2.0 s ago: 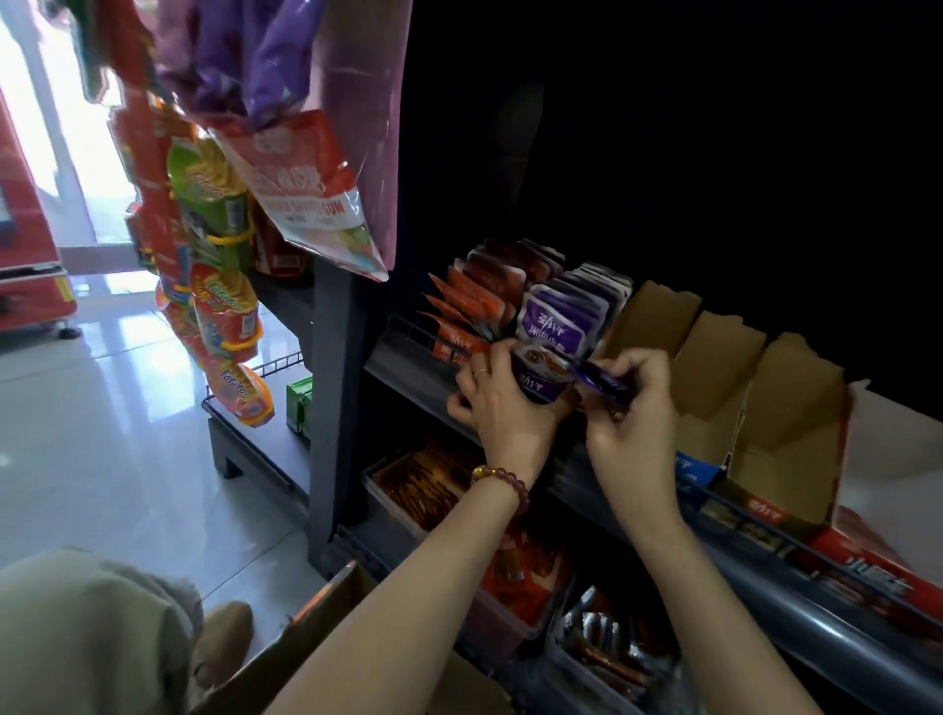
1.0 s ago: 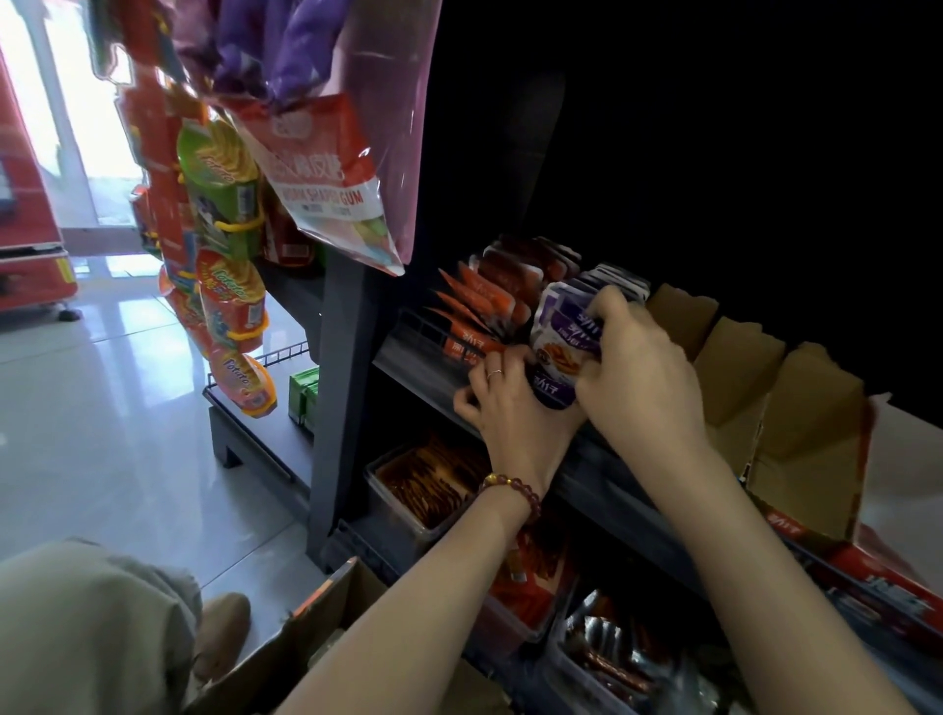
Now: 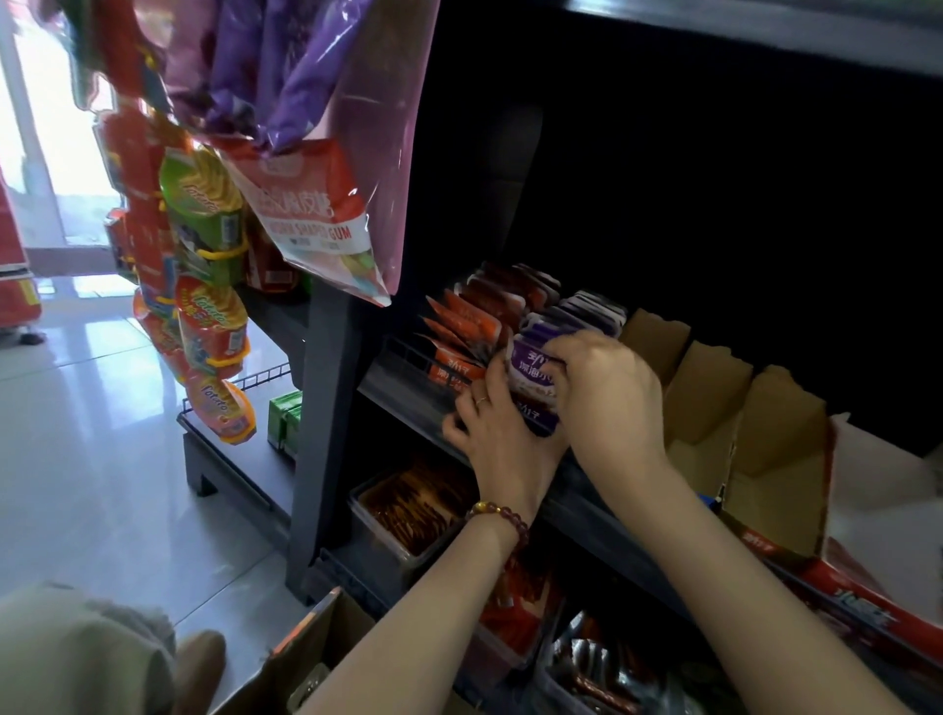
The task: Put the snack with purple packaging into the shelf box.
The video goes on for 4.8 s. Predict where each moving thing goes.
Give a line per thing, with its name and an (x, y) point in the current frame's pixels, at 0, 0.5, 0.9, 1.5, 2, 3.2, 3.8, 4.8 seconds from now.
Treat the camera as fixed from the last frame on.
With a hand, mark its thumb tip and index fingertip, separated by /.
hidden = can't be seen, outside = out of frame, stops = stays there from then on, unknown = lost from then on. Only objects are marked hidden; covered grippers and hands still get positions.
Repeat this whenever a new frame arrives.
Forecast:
purple and white snack packet: (533, 372) (538, 379) (542, 382) (547, 377) (539, 377) (542, 376) (555, 373) (559, 374)
left hand: (566, 411)/(499, 350) (561, 410)/(504, 348) (573, 421)/(502, 350) (575, 419)/(503, 348) (568, 412)/(501, 344) (570, 411)/(504, 354) (566, 416)/(520, 351) (577, 416)/(514, 350)
right hand: (565, 386)/(554, 369) (552, 399)/(559, 354) (568, 347)/(555, 333) (583, 340)/(575, 335) (563, 408)/(566, 366) (546, 372)/(596, 341) (540, 387)/(586, 313) (589, 335)/(588, 338)

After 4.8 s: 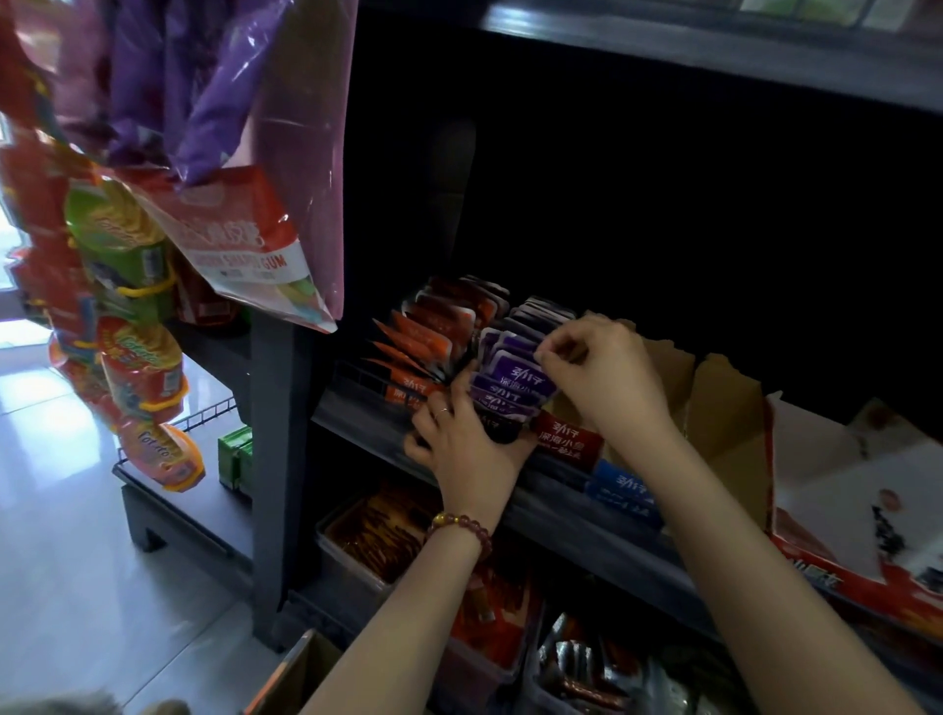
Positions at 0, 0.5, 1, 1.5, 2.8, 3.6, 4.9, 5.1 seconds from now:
left hand: (537, 423)/(468, 363) (535, 424)/(471, 362) (536, 420)/(460, 364) (532, 424)/(459, 369) (523, 424)/(464, 366) outside outside outside
right hand: (539, 343)/(539, 346) (532, 355)/(547, 365) (520, 355)/(517, 355) (552, 333)/(532, 325) (504, 414)/(516, 342) outside outside outside

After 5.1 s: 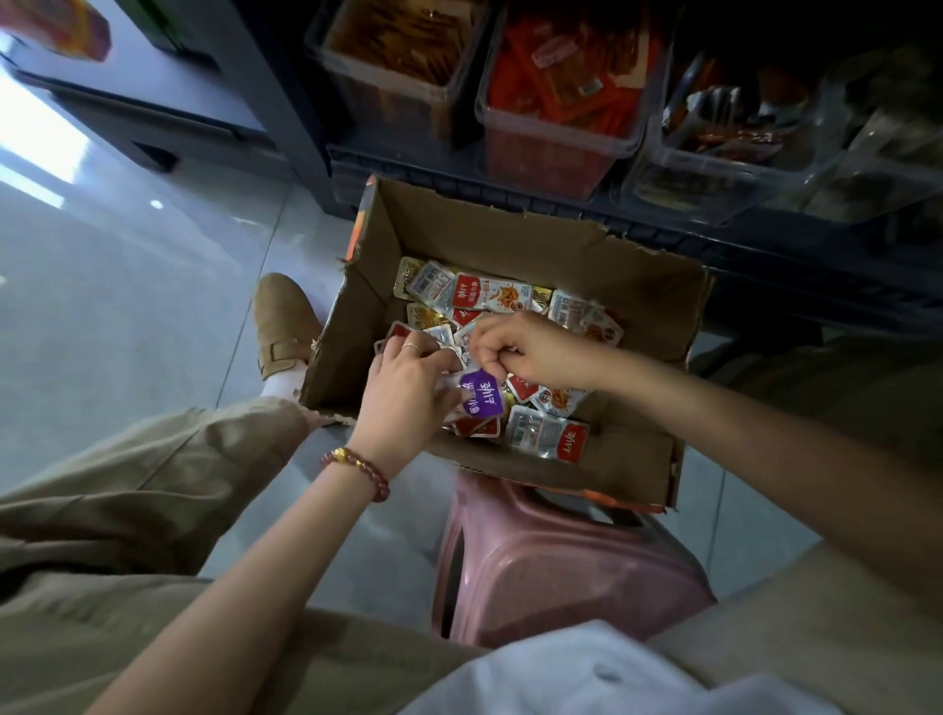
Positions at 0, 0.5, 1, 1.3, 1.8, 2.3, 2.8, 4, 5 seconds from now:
purple and white snack packet: (466, 392) (410, 315) (396, 316) (374, 332) (343, 336) (368, 338) (384, 344) (621, 229) outside
purple and white snack packet: hidden hidden hidden hidden hidden (546, 367) hidden (730, 255) outside
left hand: (461, 384)/(454, 362) (410, 315)/(391, 302) (395, 311)/(376, 293) (375, 310)/(356, 309) (340, 311)/(323, 316) (372, 317)/(351, 314) (386, 321)/(364, 314) (632, 159)/(649, 195) unknown
right hand: (505, 361)/(500, 379) (522, 374)/(520, 337) (469, 406)/(421, 381) (500, 413)/(450, 381) (483, 395)/(434, 376) (592, 397)/(550, 376) (569, 386)/(566, 339) (771, 135)/(778, 158) outside

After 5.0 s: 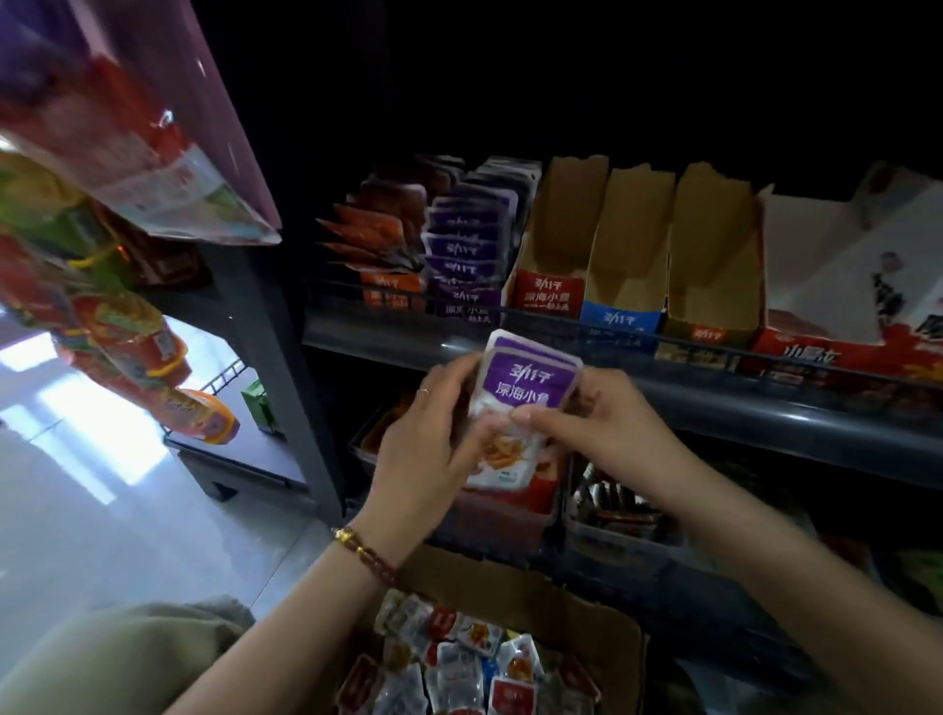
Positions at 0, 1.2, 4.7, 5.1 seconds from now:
purple and white snack packet: (519, 404) (531, 349) hidden hidden
purple and white snack packet: (514, 416) (535, 352) hidden hidden
left hand: (507, 408)/(492, 348) (450, 336)/(450, 295) (485, 280)/(417, 272) (487, 281)/(424, 269)
right hand: (515, 408)/(509, 384) (523, 349)/(509, 326) unknown

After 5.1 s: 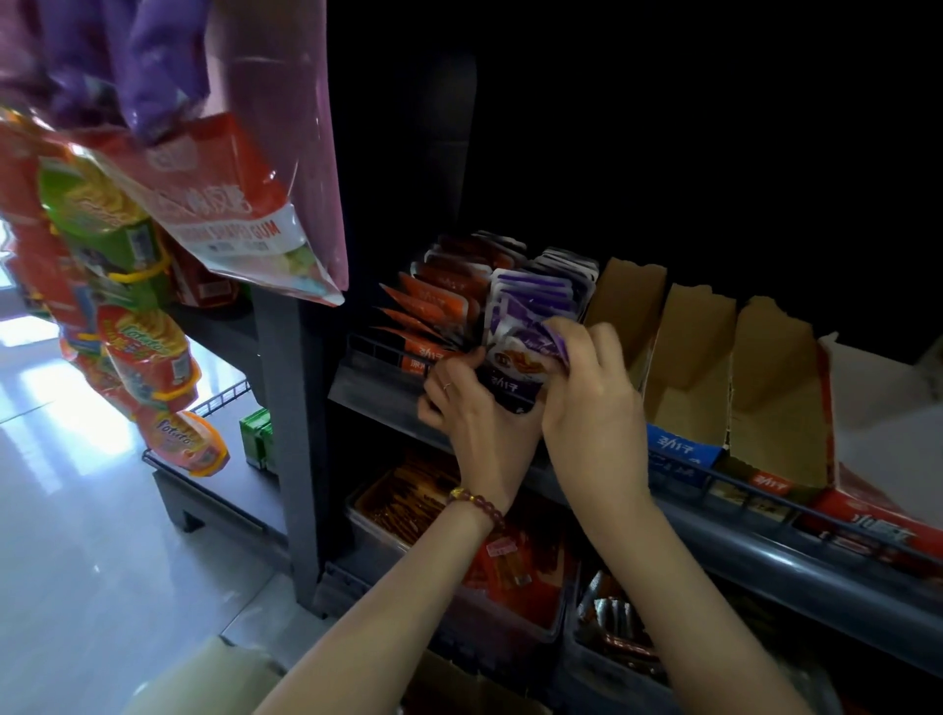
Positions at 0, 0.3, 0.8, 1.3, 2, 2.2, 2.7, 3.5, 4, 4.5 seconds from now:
left hand: (535, 377)/(473, 353) (523, 384)/(470, 363) (524, 387)/(471, 365) (508, 379)/(486, 368) (542, 383)/(484, 364) (550, 384)/(480, 361) (551, 391)/(490, 370) (550, 390)/(496, 371) (549, 386)/(499, 374) (557, 379)/(495, 373)

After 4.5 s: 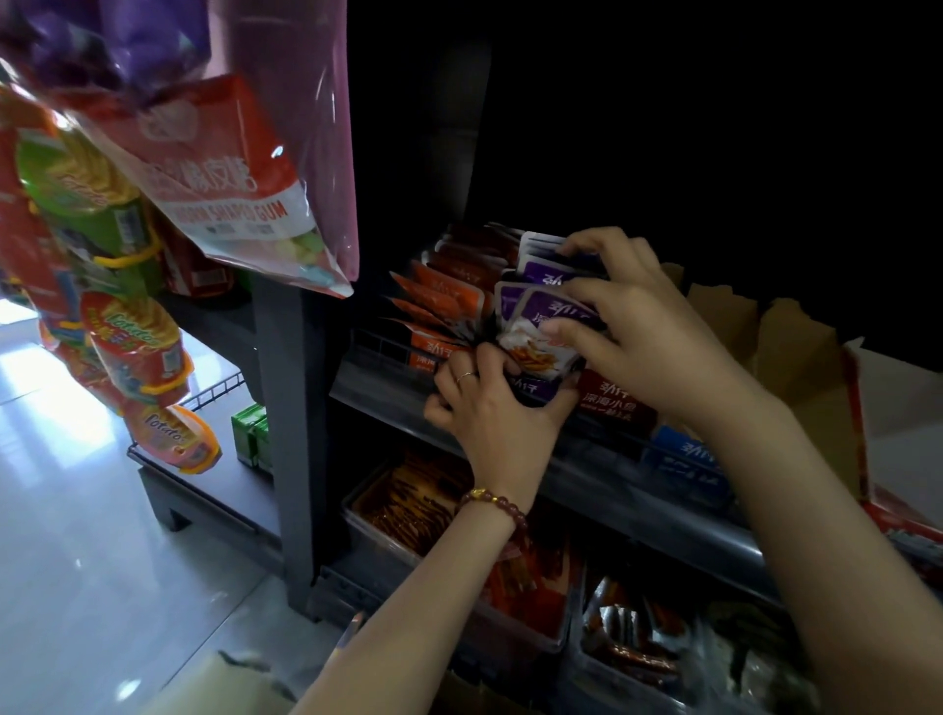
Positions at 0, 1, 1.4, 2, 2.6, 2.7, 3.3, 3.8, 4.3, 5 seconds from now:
purple and white snack packet: (536, 329) (532, 333) (540, 333) (541, 335) (521, 344) (528, 346) (531, 354) (537, 363) stops
purple and white snack packet: (544, 335) (543, 338) (549, 337) (549, 341) (524, 352) (531, 355) (533, 362) (538, 372) stops
left hand: (577, 382)/(512, 373) (569, 383)/(510, 376) (568, 384)/(512, 373) (567, 385)/(506, 367) (523, 375)/(494, 349) (530, 371)/(496, 346) (535, 372)/(499, 354) (566, 389)/(497, 353) (563, 390)/(490, 335) (566, 385)/(492, 336)
right hand: (542, 322)/(557, 289) (575, 355)/(559, 292) (554, 344)/(575, 288) (545, 344)/(568, 283) (529, 367)/(550, 308) (527, 356)/(551, 293) (524, 360)/(540, 260) (600, 337)/(569, 280) (586, 323)/(569, 319) (611, 328)/(567, 269)

